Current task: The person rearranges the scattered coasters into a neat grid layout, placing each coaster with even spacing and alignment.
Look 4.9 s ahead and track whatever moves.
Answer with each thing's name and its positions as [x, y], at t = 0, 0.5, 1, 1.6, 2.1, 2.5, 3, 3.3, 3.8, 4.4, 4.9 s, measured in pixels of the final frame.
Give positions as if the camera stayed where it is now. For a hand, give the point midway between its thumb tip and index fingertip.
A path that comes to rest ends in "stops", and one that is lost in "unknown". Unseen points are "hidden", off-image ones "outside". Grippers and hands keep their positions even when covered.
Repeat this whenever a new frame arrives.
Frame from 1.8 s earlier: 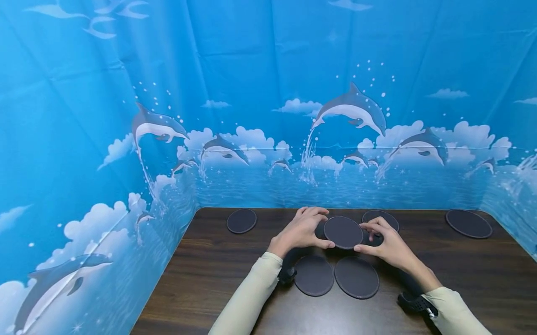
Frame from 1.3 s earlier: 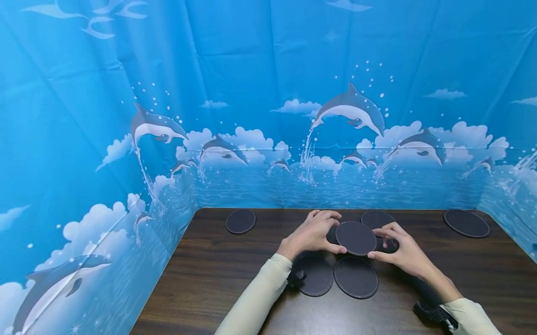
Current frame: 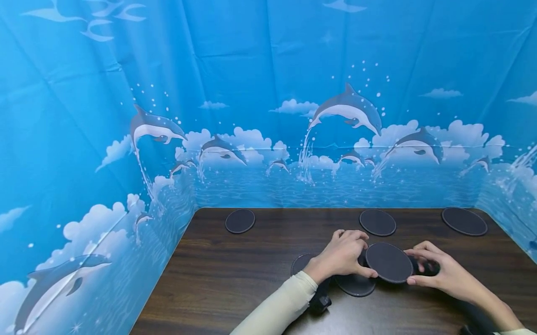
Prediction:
round black coaster: [389, 262] [401, 272] [400, 274] stops
left hand: [366, 263] [377, 274] [376, 278] [374, 276] [374, 276] [374, 276] [370, 267] [360, 255] [335, 240] [288, 224] [252, 216]
right hand: [399, 265] [411, 273] [409, 276] [408, 277] [408, 278] [408, 276] [404, 269] [394, 262] [372, 251] [336, 237] [307, 227]

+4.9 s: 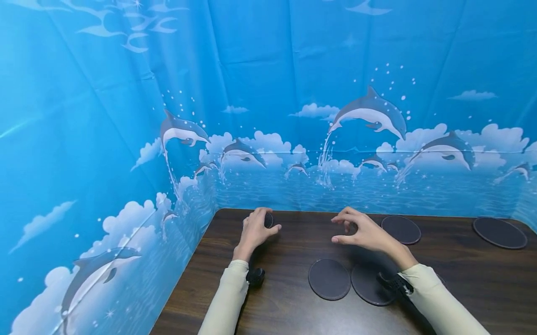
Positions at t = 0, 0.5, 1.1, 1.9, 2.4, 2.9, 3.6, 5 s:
round black coaster: [262, 221] [262, 221] [262, 221] [262, 221] [262, 221] [262, 221] [264, 227] [293, 221]
left hand: [270, 218] [251, 220] [246, 222] [245, 226] [245, 227] [247, 228] [250, 229] [278, 222]
right hand: [326, 231] [303, 227] [291, 226] [281, 227] [274, 225] [269, 224] [269, 224] [298, 220]

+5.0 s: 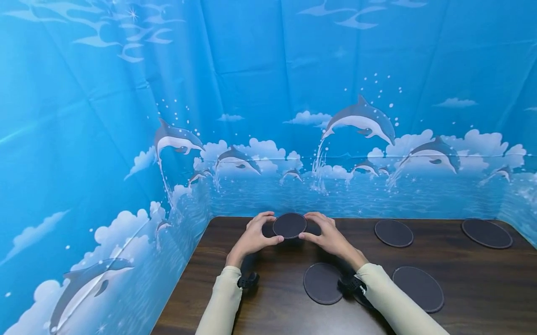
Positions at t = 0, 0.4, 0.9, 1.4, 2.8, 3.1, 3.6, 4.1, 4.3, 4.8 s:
round black coaster: [289, 225] [298, 228] [308, 234] [317, 241] [325, 285] [328, 301] [325, 315] [324, 321] [324, 323] [324, 328]
left hand: [274, 228] [281, 231] [292, 236] [297, 244] [303, 286] [305, 302] [301, 316] [299, 323] [298, 324] [296, 328]
right hand: [294, 226] [303, 229] [315, 235] [324, 242] [336, 289] [341, 300] [338, 315] [339, 324] [338, 327] [338, 332]

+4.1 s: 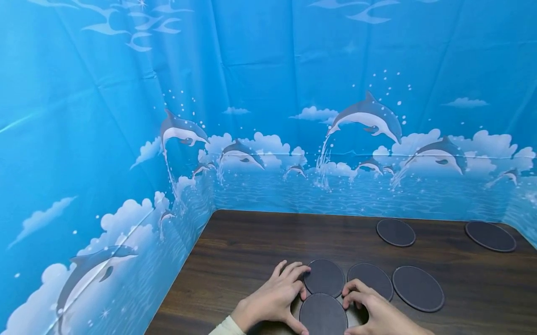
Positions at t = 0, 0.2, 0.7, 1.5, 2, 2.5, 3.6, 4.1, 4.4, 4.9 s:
left hand: [299, 317] [297, 318] [295, 321] [296, 322] [292, 316] [291, 297] [331, 248] [348, 232] [351, 228] [360, 223]
right hand: [338, 320] [337, 323] [337, 327] [337, 327] [341, 322] [356, 302] [407, 265] [408, 255] [412, 251] [411, 245]

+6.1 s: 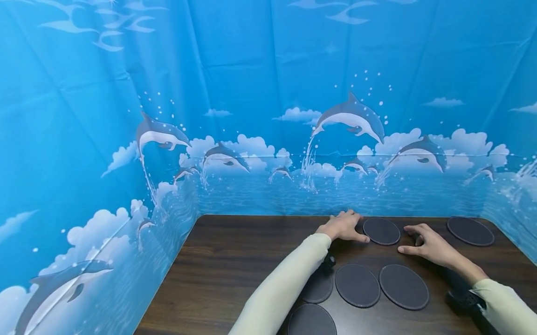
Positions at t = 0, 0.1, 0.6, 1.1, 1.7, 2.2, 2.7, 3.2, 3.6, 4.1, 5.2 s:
round black coaster: [382, 231] [382, 231] [382, 231] [381, 231] [381, 230] [381, 229] [381, 226] [378, 234] [374, 238] [373, 247] [367, 268]
left hand: [361, 229] [363, 229] [363, 232] [362, 232] [362, 233] [361, 229] [361, 226] [356, 236] [352, 240] [350, 249] [341, 271]
right hand: [394, 239] [394, 237] [392, 237] [390, 235] [388, 234] [389, 234] [391, 233] [389, 239] [385, 243] [385, 251] [380, 270]

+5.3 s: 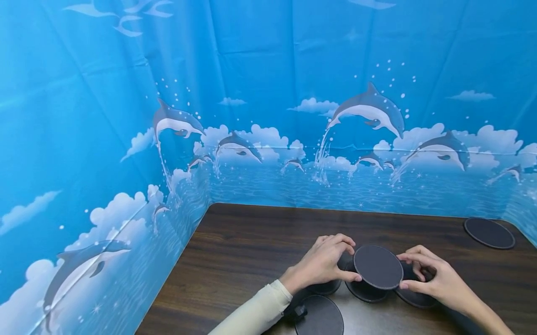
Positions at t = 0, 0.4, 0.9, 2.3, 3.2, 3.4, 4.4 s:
round black coaster: [378, 266] [377, 279] [375, 296] [378, 329] stops
left hand: [351, 267] [350, 280] [347, 297] [346, 331] [345, 326] [346, 323] [393, 267]
right hand: [392, 270] [392, 280] [392, 296] [393, 330] [391, 325] [392, 322] [427, 294]

